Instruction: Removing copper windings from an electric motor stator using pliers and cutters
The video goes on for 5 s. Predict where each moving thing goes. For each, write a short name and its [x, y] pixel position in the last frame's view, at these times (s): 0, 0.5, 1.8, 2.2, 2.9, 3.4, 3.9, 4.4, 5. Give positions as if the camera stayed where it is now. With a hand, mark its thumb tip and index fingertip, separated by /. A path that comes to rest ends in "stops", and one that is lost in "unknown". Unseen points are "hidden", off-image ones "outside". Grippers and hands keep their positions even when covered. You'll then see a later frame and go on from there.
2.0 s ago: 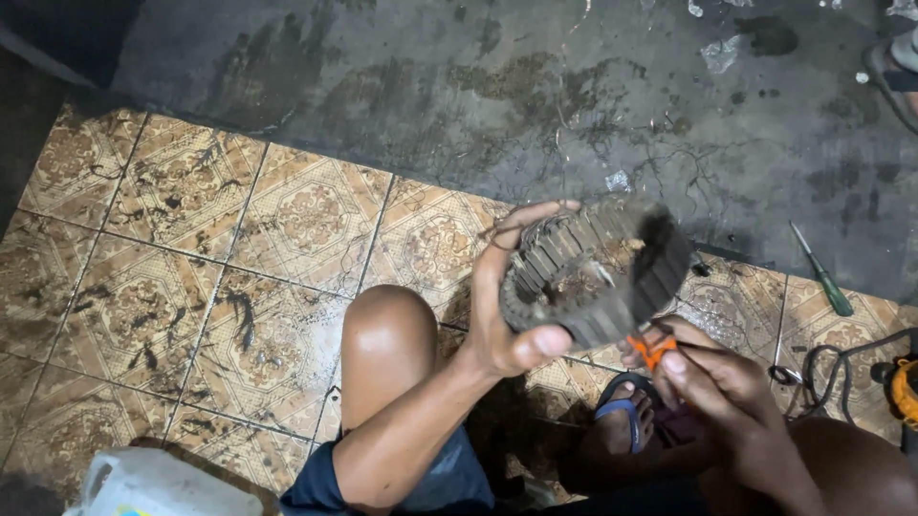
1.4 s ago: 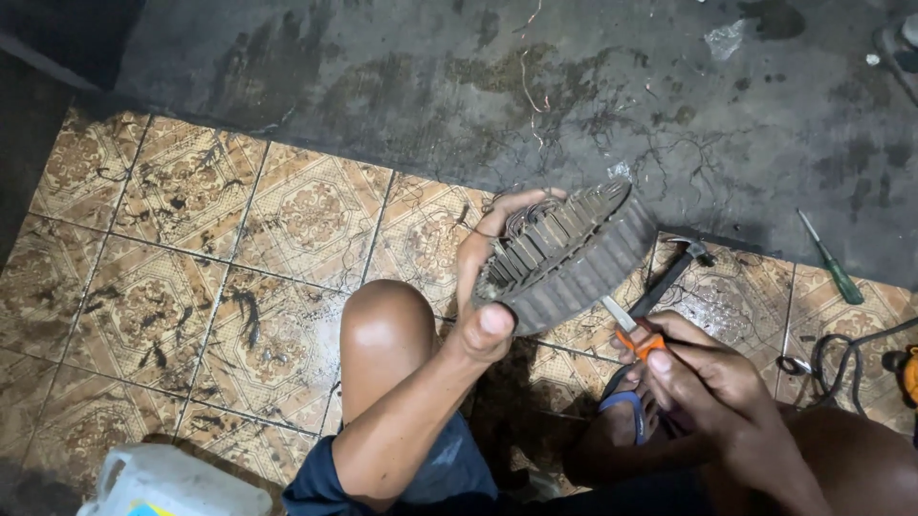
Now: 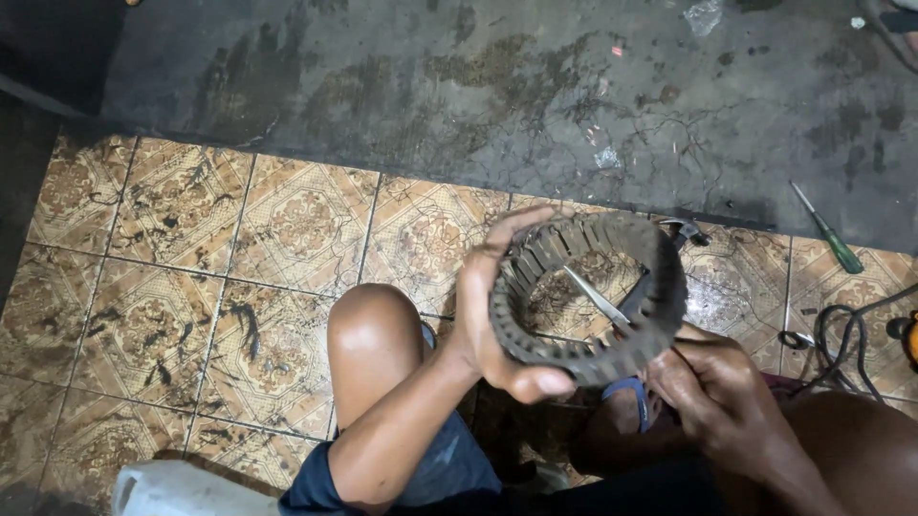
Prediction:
ring-shaped metal motor stator: [587, 298] [539, 253] [611, 297] [615, 302] [617, 302] [612, 311] [589, 305] [572, 292] [538, 258]
orange-handled needle-nose pliers: [637, 338] [639, 342] [642, 321] [640, 327] [640, 331] [640, 335] [636, 339] [617, 328] [592, 308]
left hand: [556, 372]/[555, 206] [445, 289]/[544, 199] [622, 383]/[555, 212] [630, 386]/[565, 220] [628, 388]/[566, 220] [608, 399]/[569, 237] [554, 395]/[545, 211] [545, 379]/[526, 203] [498, 320]/[502, 205]
right hand: [650, 368]/[646, 392] [672, 348]/[622, 365] [675, 361]/[642, 346] [668, 354]/[634, 353] [673, 367]/[663, 393] [680, 357]/[670, 393] [659, 385]/[673, 372] [639, 368]/[646, 349] [584, 342]/[584, 318]

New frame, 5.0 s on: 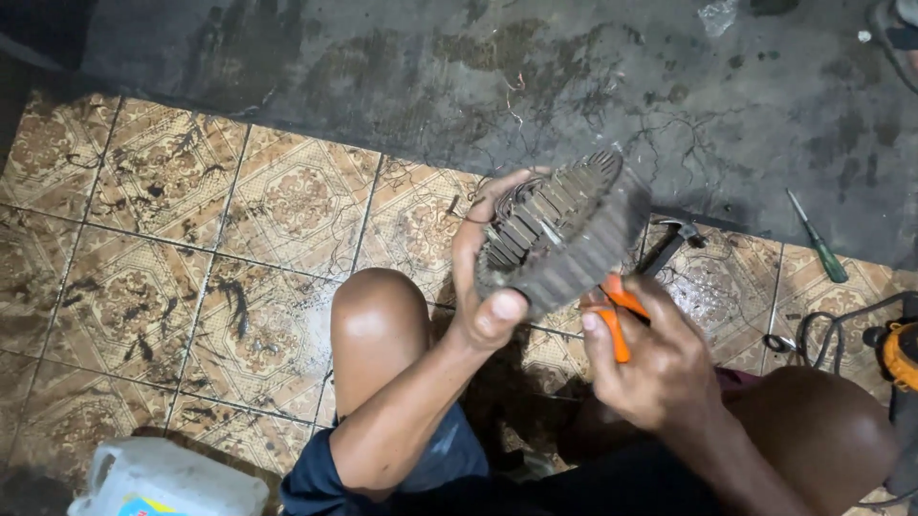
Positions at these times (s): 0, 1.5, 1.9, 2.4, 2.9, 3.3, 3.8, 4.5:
ring-shaped metal motor stator: [562, 234] [549, 208] [559, 222] [566, 223] [553, 199] [550, 193] [535, 188] [551, 220]
orange-handled needle-nose pliers: [602, 291] [595, 288] [636, 292] [644, 281] [634, 274] [638, 265] [652, 280] [639, 287]
left hand: [520, 296]/[524, 177] [472, 260]/[532, 151] [501, 289]/[528, 165] [513, 293]/[532, 169] [490, 246]/[527, 169] [496, 231]/[528, 179] [470, 239]/[507, 167] [477, 295]/[534, 157]
right hand: [592, 325]/[594, 300] [641, 301]/[584, 286] [651, 314]/[657, 369] [639, 307]/[636, 286] [634, 288]/[648, 291] [635, 278]/[653, 277] [652, 303]/[636, 315] [697, 292]/[631, 290]

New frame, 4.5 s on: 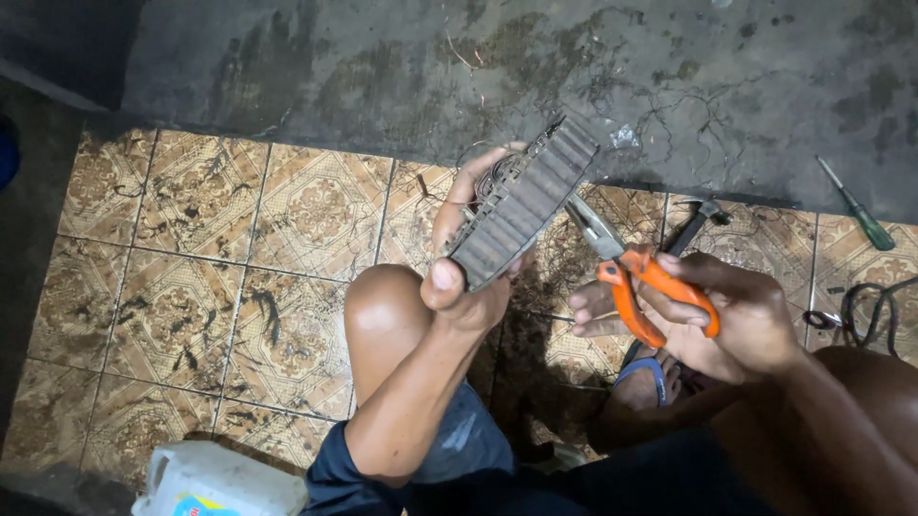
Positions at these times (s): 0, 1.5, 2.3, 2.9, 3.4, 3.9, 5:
ring-shaped metal motor stator: [521, 204] [518, 211] [524, 212] [520, 217] [521, 224] [504, 200] [526, 218]
left hand: [445, 276]/[508, 148] [443, 281]/[507, 163] [443, 281]/[513, 176] [455, 288]/[504, 158] [451, 301]/[487, 246] [425, 263]/[497, 162] [472, 305]/[498, 159]
right hand: [680, 264]/[615, 268] [673, 275]/[616, 290] [673, 290]/[595, 275] [685, 290]/[629, 287] [667, 269]/[606, 290] [657, 302]/[605, 284] [609, 302]/[620, 293]

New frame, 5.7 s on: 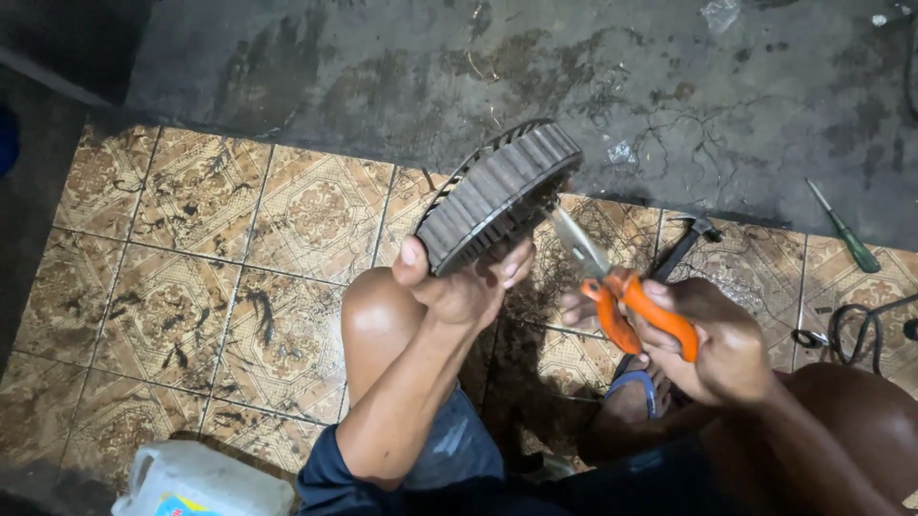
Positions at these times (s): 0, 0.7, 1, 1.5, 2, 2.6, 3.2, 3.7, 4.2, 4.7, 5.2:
ring-shaped metal motor stator: [499, 196] [530, 223] [548, 224] [528, 228] [563, 232] [542, 239] [532, 214] [534, 225] [543, 218] [526, 215] [523, 219]
orange-handled needle-nose pliers: [611, 285] [617, 280] [614, 277] [606, 285] [636, 279] [616, 292] [602, 275] [607, 278] [612, 270] [600, 277] [597, 275]
left hand: [419, 244]/[518, 193] [448, 284]/[528, 167] [496, 290]/[522, 171] [451, 284]/[529, 170] [500, 300]/[520, 182] [482, 295]/[555, 178] [460, 269]/[525, 163] [472, 287]/[529, 167] [490, 279]/[517, 170] [456, 273]/[518, 161] [447, 279]/[521, 164]
right hand: [667, 316]/[605, 292] [619, 309]/[604, 307] [605, 298]/[614, 296] [654, 290]/[592, 285] [633, 304]/[610, 304] [652, 293]/[598, 294] [612, 313]/[579, 290] [653, 282]/[598, 276] [616, 294]/[609, 282] [637, 286]/[576, 272] [632, 276]/[584, 286]

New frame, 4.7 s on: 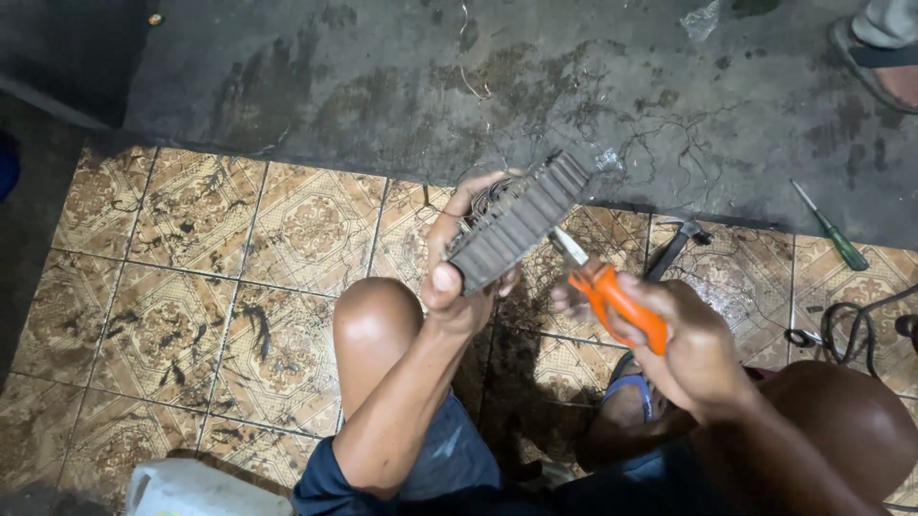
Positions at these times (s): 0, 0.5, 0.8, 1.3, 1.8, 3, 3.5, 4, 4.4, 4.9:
orange-handled needle-nose pliers: [592, 278] [589, 277] [591, 280] [592, 272] [591, 281] [584, 274] [578, 284] stops
left hand: [451, 281]/[506, 170] [443, 288]/[508, 173] [451, 288]/[508, 170] [467, 291]/[503, 177] [447, 291]/[506, 178] [461, 291]/[498, 175] [430, 273]/[498, 181] [432, 285]/[494, 177] [464, 290]/[494, 177] [461, 282]/[495, 177]
right hand: [629, 285]/[569, 275] [623, 276]/[577, 288] [610, 305]/[576, 295] [592, 295]/[597, 290] [627, 296]/[644, 346] [582, 295]/[588, 292] [620, 293]/[630, 347] [614, 280]/[562, 289] [581, 298]/[580, 321] [599, 298]/[561, 287]

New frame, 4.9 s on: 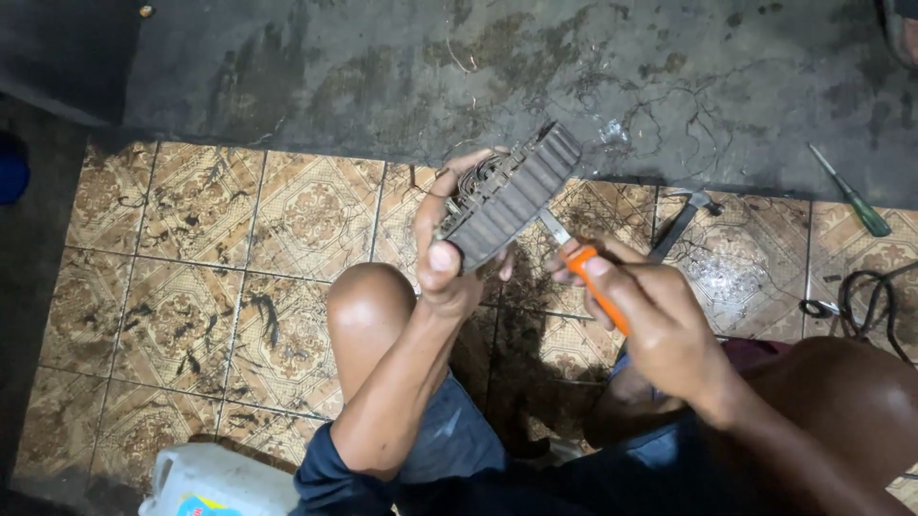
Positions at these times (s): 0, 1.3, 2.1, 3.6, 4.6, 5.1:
ring-shaped metal motor stator: [508, 198] [502, 189] [510, 201] [497, 197] [490, 187] hidden
orange-handled needle-nose pliers: [577, 254] [574, 249] [582, 245] [572, 240] [590, 254] [651, 282]
left hand: [451, 260]/[488, 150] [439, 248]/[490, 153] [453, 264]/[484, 150] [440, 262]/[474, 149] [419, 230]/[507, 192] unknown
right hand: [600, 274]/[561, 263] [608, 246]/[555, 247] [587, 264]/[581, 256] [570, 265]/[565, 263] [630, 249]/[585, 264] [652, 314]/[654, 346]

